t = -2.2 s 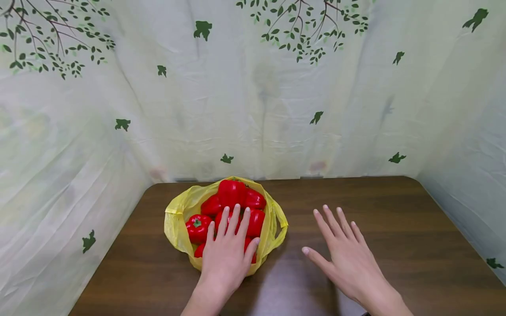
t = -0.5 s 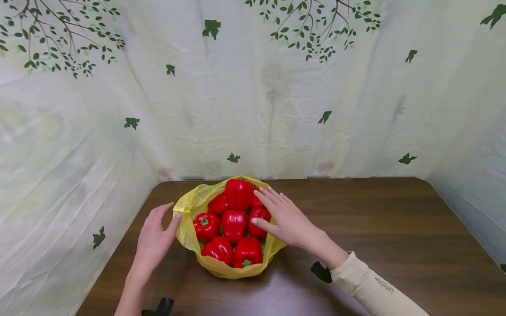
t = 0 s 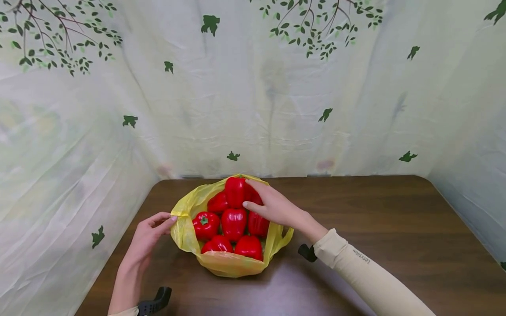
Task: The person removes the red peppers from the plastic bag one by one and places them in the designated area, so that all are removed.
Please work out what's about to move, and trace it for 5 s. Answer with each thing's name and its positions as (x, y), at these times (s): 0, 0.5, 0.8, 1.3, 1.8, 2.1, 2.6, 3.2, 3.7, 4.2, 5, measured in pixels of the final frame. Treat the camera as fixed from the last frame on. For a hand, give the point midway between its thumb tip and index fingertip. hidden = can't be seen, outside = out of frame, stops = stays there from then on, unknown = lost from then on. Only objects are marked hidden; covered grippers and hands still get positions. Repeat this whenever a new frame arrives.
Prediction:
red bell pepper: (236, 191) (238, 191) (237, 191) (235, 192) (236, 189) (240, 190) (265, 191) (300, 197) (312, 202) (314, 199) (317, 197)
right hand: (238, 194) (235, 187) (233, 186) (229, 187) (230, 186) (237, 188) (263, 192) (296, 199) (309, 203) (311, 200) (314, 195)

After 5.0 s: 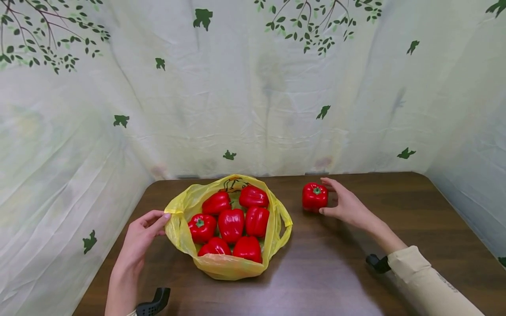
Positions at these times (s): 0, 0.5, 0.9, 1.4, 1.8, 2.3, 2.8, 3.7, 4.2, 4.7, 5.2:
red bell pepper: (257, 221) (257, 221) (257, 221) (257, 221) (257, 221) (255, 221) (255, 220) (256, 217) (260, 214) (269, 215) (280, 210)
right hand: (312, 194) (296, 192) (270, 206) (248, 216) (248, 221) (247, 220) (248, 220) (249, 218) (252, 215) (260, 216) (269, 210)

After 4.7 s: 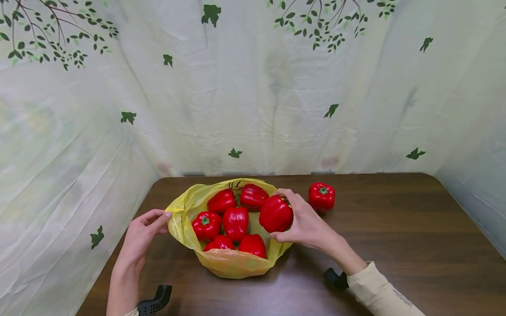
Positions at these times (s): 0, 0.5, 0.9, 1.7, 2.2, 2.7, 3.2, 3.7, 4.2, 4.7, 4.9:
red bell pepper: (276, 214) (287, 210) (301, 204) (334, 199) (354, 195) (358, 198) (353, 199) (350, 201) stops
right hand: (266, 215) (275, 210) (284, 204) (325, 198) (345, 196) (351, 198) (347, 198) (343, 198) (343, 198) (334, 193) (324, 193)

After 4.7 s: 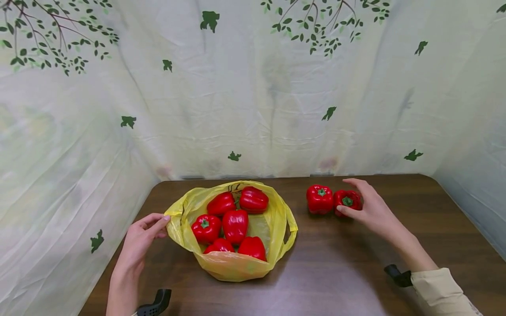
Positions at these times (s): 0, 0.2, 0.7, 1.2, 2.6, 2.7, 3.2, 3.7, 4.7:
right hand: (332, 195) (322, 194) (291, 200) (264, 205) (238, 194) (239, 196) (239, 200) (240, 200) (256, 205)

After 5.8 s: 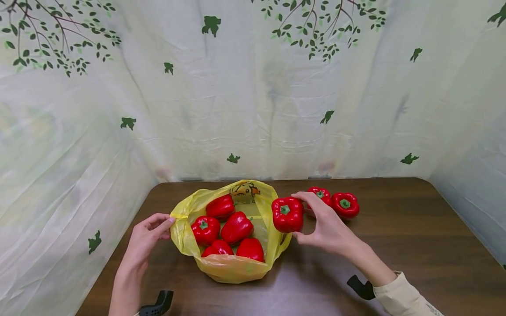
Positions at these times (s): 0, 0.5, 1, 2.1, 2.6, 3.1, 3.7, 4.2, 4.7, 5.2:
red bell pepper: (287, 214) (309, 217) (339, 218) (380, 213) (377, 208) (373, 205) stops
right hand: (285, 216) (307, 219) (335, 219) (377, 213) (374, 207) (371, 204) (372, 202) (354, 200) (316, 216) (287, 227)

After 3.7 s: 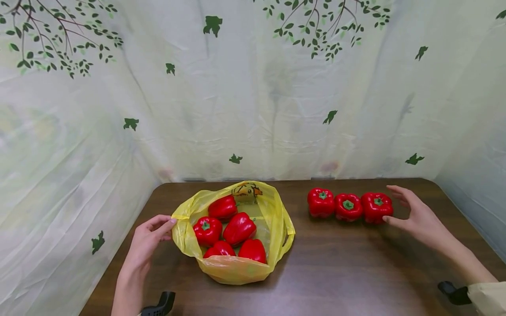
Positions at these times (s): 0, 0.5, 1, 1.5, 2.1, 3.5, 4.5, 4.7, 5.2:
red bell pepper: (252, 251) (252, 251) (252, 251) (252, 251) (252, 251) (251, 251) (253, 246) (253, 245) (257, 236)
right hand: (376, 203) (358, 202) (319, 217) (289, 229) (255, 239) (244, 255) (247, 246) (246, 244) (254, 234)

